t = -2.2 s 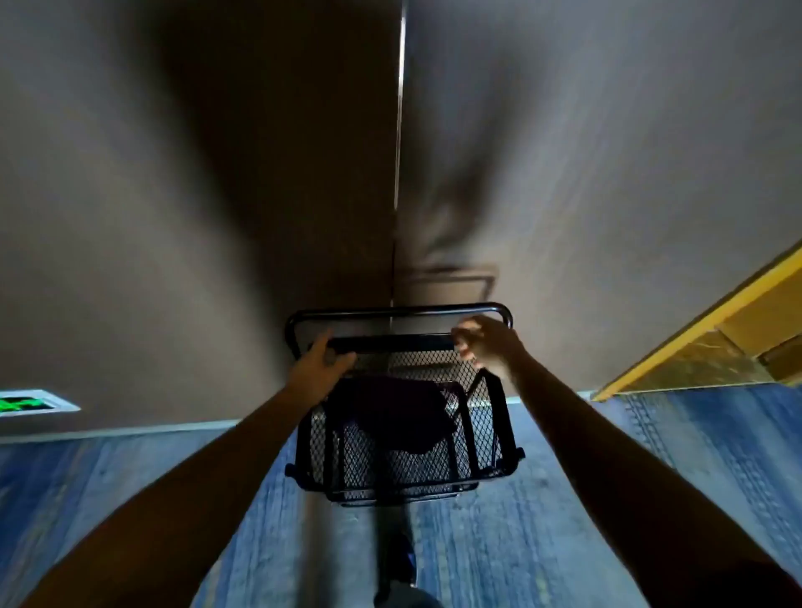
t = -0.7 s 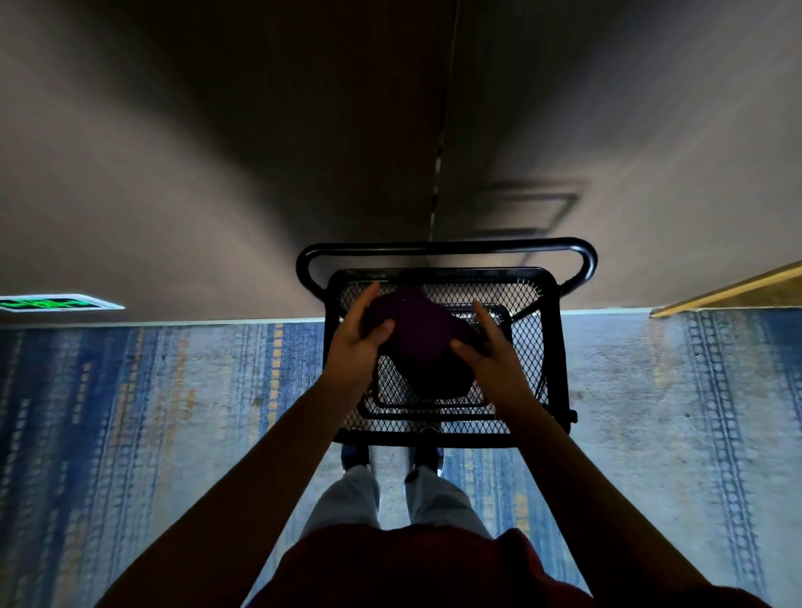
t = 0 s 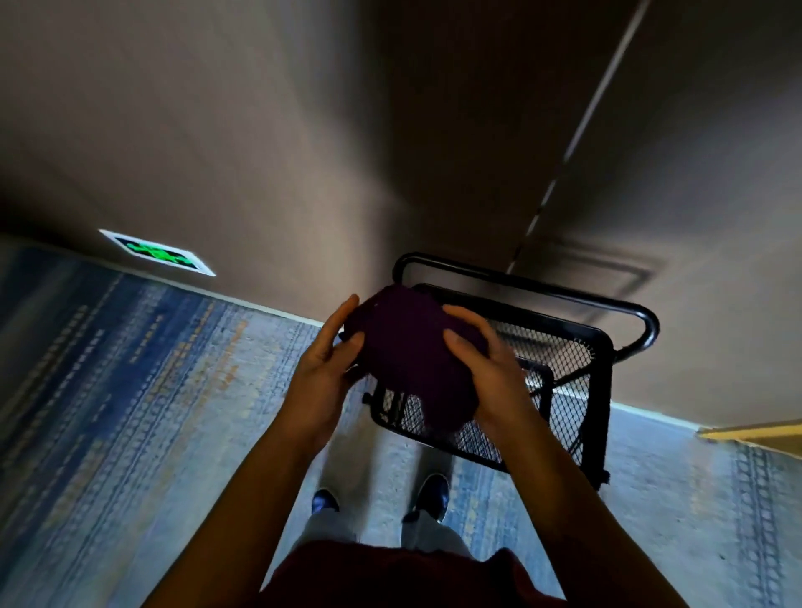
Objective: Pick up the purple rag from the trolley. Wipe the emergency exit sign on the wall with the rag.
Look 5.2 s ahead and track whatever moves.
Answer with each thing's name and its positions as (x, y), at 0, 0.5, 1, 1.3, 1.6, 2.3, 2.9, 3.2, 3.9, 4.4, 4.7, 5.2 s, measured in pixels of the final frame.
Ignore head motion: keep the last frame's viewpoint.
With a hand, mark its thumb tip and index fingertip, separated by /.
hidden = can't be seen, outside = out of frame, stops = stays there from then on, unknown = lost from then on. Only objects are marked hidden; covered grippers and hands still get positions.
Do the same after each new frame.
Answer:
purple rag: (414, 351) (93, 414) outside outside outside outside outside outside outside outside outside (48, 249)
left hand: (363, 334)/(360, 298) (88, 432)/(113, 376) outside outside outside outside outside outside outside outside outside (47, 207)/(57, 198)
right hand: (441, 334)/(442, 309) (190, 374)/(180, 350) (4, 421)/outside (71, 322)/(82, 305) outside outside outside outside outside outside outside (69, 248)/(93, 252)

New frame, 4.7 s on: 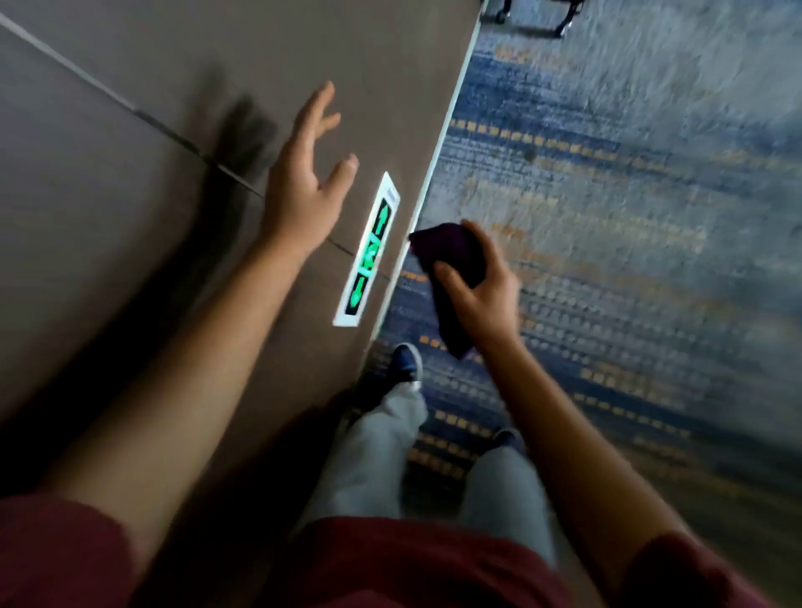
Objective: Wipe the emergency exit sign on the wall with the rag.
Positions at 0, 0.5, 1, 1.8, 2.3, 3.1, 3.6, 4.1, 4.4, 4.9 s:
purple rag: (451, 276) (414, 268) (399, 271) (410, 267) (416, 247) (388, 204) (379, 241) (388, 203) (376, 252) (393, 222)
left hand: (350, 158)/(321, 95) (356, 239)/(347, 201) (356, 263)/(350, 233) (362, 253)/(363, 216) (354, 237)/(355, 195) stops
right hand: (439, 270)/(462, 226) (404, 264)/(411, 232) (390, 268)/(394, 241) (405, 256)/(409, 236) (414, 229)/(418, 221) (390, 184)/(393, 173) (376, 223)/(379, 216) (388, 185)/(392, 178) (373, 233)/(377, 228) (392, 204)/(396, 190)

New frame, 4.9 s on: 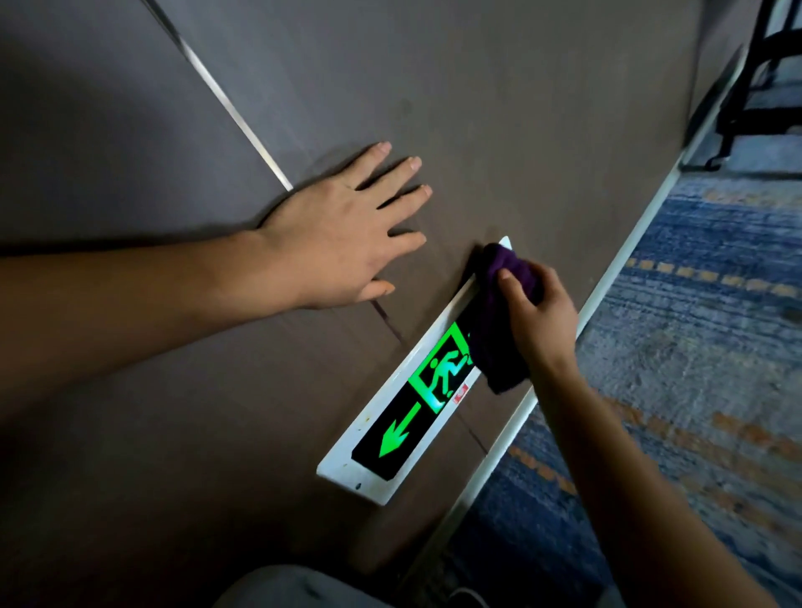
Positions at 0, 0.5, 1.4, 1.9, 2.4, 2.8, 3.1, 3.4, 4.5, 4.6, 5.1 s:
purple rag: (497, 313) (436, 371) (422, 394) (457, 345) (403, 413) (452, 359) (442, 357) (383, 438) (355, 492) (358, 494) (352, 482)
left hand: (395, 285)/(426, 224) (395, 288)/(425, 243) (347, 324)/(388, 274) (338, 337)/(389, 264) (336, 343)/(392, 278) (342, 342)/(393, 284) (339, 342)/(387, 284) (344, 342)/(393, 286) (305, 363)/(354, 277) (304, 364)/(353, 279) (307, 371)/(365, 298)
right hand: (502, 272)/(516, 260) (439, 333)/(446, 317) (418, 356)/(436, 334) (459, 310)/(483, 286) (396, 388)/(426, 346) (458, 330)/(489, 299) (447, 323)/(470, 300) (382, 407)/(408, 372) (336, 491)/(361, 448) (347, 481)/(370, 441) (338, 487)/(356, 448)

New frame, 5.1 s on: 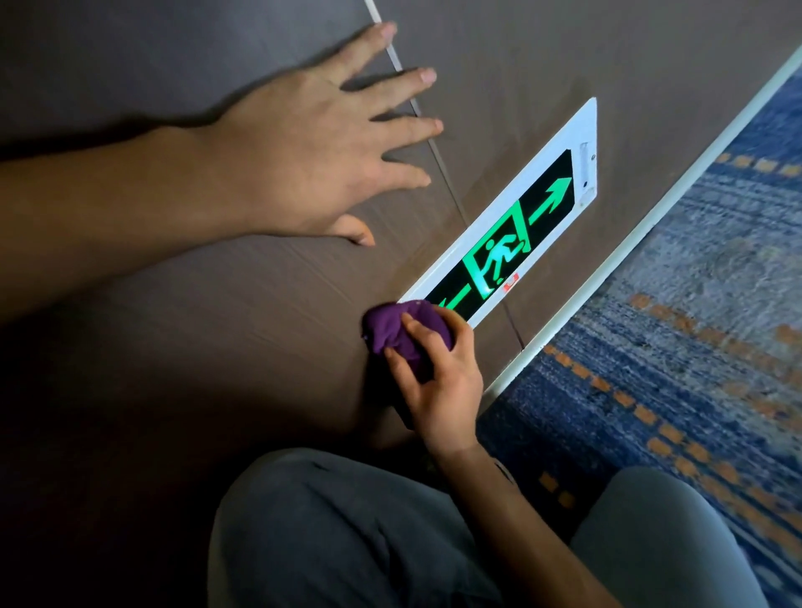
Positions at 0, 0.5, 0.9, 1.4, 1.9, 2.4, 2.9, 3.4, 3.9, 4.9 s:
purple rag: (403, 346) (406, 331) (420, 375) (407, 349) (447, 384) (518, 298) (432, 377) (506, 306) (456, 384) (511, 326)
left hand: (367, 229)/(431, 151) (368, 234)/(432, 158) (373, 244)/(435, 177) (375, 246)/(436, 182) (376, 249)/(437, 186) (375, 250)/(434, 186) (378, 251)/(436, 185) (380, 253)/(441, 188) (415, 255)/(474, 189) (470, 184)/(522, 110)
right hand: (390, 349)/(408, 317) (400, 332)/(419, 300) (409, 393)/(421, 361) (397, 359)/(412, 325) (441, 396)/(450, 371) (534, 268)/(545, 259) (438, 359)/(449, 352) (520, 276)/(526, 264) (456, 362)/(464, 346) (517, 301)/(527, 285)

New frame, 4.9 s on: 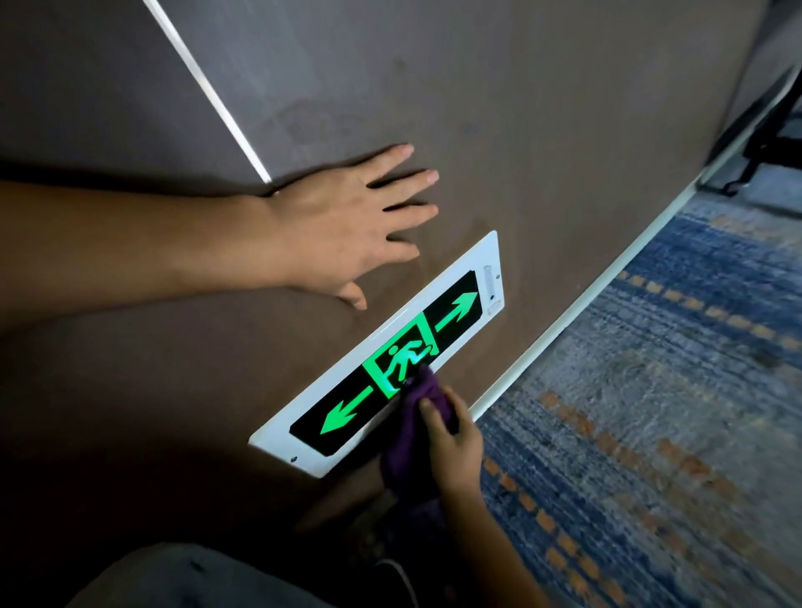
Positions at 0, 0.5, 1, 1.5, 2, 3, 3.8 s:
purple rag: (414, 429) (500, 314) (494, 335) (487, 327) (477, 257) (411, 368) (458, 315)
left hand: (367, 301)/(422, 240) (370, 300)/(424, 246) (368, 299)/(419, 246) (369, 300)/(417, 252) (372, 294)/(421, 249) (324, 318)/(365, 260) (320, 324)/(364, 270)
right hand: (421, 404)/(434, 387) (514, 284)/(520, 275) (503, 305)/(506, 300) (496, 294)/(505, 289) (486, 230)/(501, 208) (419, 345)/(441, 332) (462, 301)/(483, 285)

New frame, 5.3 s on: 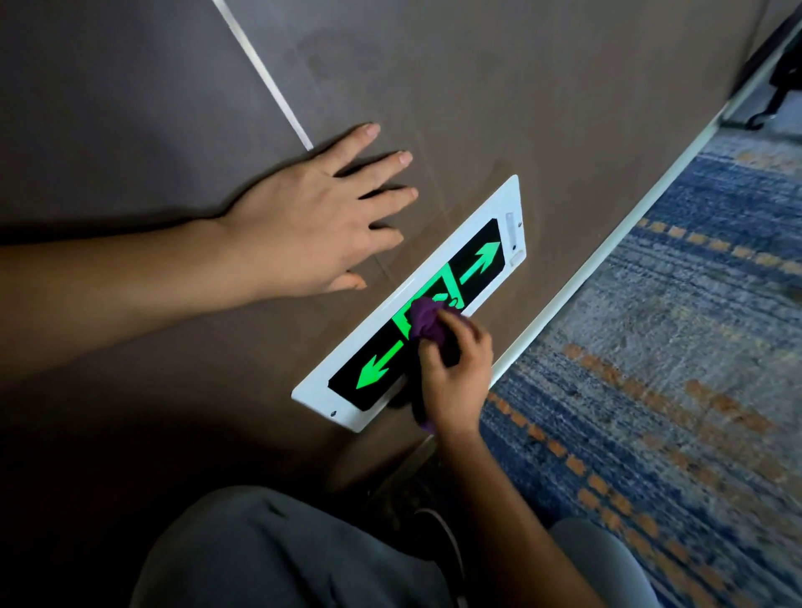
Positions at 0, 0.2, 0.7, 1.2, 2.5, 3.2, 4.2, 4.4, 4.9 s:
purple rag: (430, 345) (498, 268) (418, 317) (385, 411) (506, 245) (408, 355) (525, 349) (539, 356) (533, 333)
left hand: (364, 280)/(398, 223) (364, 280)/(400, 224) (365, 281)/(403, 222) (365, 280)/(403, 222) (364, 279)/(398, 224) (364, 279)/(396, 226) (527, 339)/(510, 289) (549, 345)/(541, 322) (514, 285)/(496, 296)
right hand: (426, 341)/(440, 310) (507, 254)/(529, 227) (397, 330)/(417, 296) (374, 428)/(368, 403) (509, 233)/(536, 203) (388, 382)/(406, 332) (543, 333)/(565, 293) (588, 322)/(586, 287) (602, 311)/(620, 275)

